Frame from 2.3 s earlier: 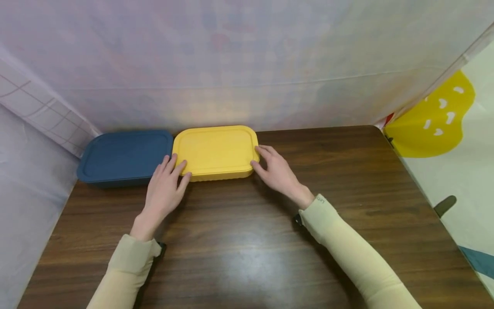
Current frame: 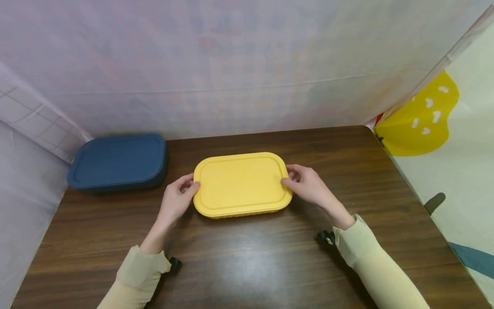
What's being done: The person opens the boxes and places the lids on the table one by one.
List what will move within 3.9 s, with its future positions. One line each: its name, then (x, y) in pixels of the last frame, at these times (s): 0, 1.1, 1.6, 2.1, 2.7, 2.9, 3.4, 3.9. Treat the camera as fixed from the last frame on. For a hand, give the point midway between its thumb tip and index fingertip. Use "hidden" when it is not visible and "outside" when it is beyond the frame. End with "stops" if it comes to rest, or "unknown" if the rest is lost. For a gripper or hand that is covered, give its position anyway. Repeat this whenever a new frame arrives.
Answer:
right hand: (290, 173) (294, 173) (293, 172) (294, 171) (293, 169) (294, 168) (296, 169) (303, 170)

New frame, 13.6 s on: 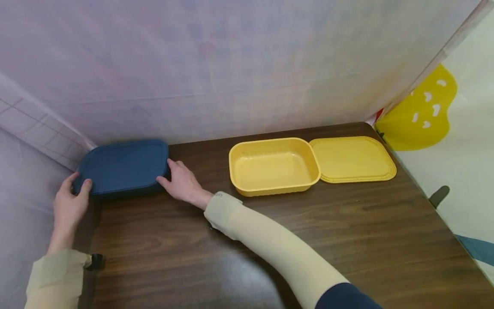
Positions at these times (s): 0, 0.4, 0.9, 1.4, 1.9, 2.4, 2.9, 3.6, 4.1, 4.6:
dark blue box lid: (122, 167) (124, 169) (134, 181) (144, 190) (154, 200) (168, 210) (186, 218) (205, 219) (215, 218) (217, 219)
dark blue plastic box: (126, 194) (128, 195) (139, 210) (148, 221) (159, 231) hidden hidden hidden hidden hidden
left hand: (92, 175) (94, 177) (99, 182) (110, 188) (119, 195) (134, 202) (149, 207) (167, 209) (177, 206) (179, 207)
right hand: (173, 167) (174, 169) (187, 172) (198, 178) (209, 188) (224, 199) (243, 207) (260, 207) (270, 201) (270, 200)

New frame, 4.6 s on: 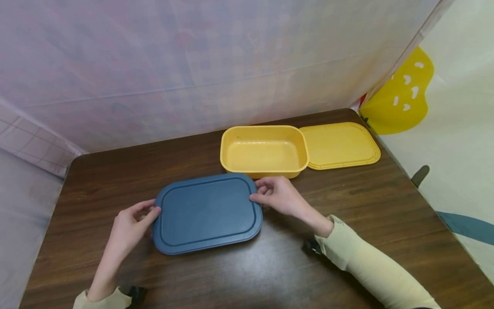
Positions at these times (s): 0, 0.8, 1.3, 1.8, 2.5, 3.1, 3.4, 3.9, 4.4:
dark blue box lid: (207, 213) (208, 213) (207, 211) (207, 210) (210, 203) (206, 189) (203, 187) (197, 195) (199, 203)
left hand: (168, 204) (168, 203) (165, 201) (162, 200) (163, 193) (158, 191) (155, 189) (155, 189) (158, 194)
right hand: (259, 191) (259, 191) (260, 189) (263, 187) (269, 180) (267, 176) (266, 178) (262, 191) (263, 203)

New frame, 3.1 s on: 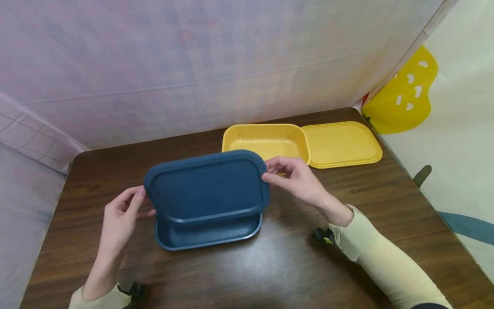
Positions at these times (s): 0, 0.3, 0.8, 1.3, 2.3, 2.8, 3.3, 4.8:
dark blue box lid: (208, 187) (204, 185) (199, 192) (201, 200) (205, 198) (212, 199) (217, 198) (322, 204)
dark blue plastic box: (208, 230) (208, 230) (208, 230) (208, 230) (208, 230) (208, 230) (208, 230) (209, 208)
left hand: (159, 188) (156, 186) (156, 186) (159, 191) (161, 191) (170, 191) (165, 188) (172, 195)
right hand: (269, 174) (268, 176) (263, 189) (264, 201) (268, 179) (268, 179) (272, 176) (363, 178)

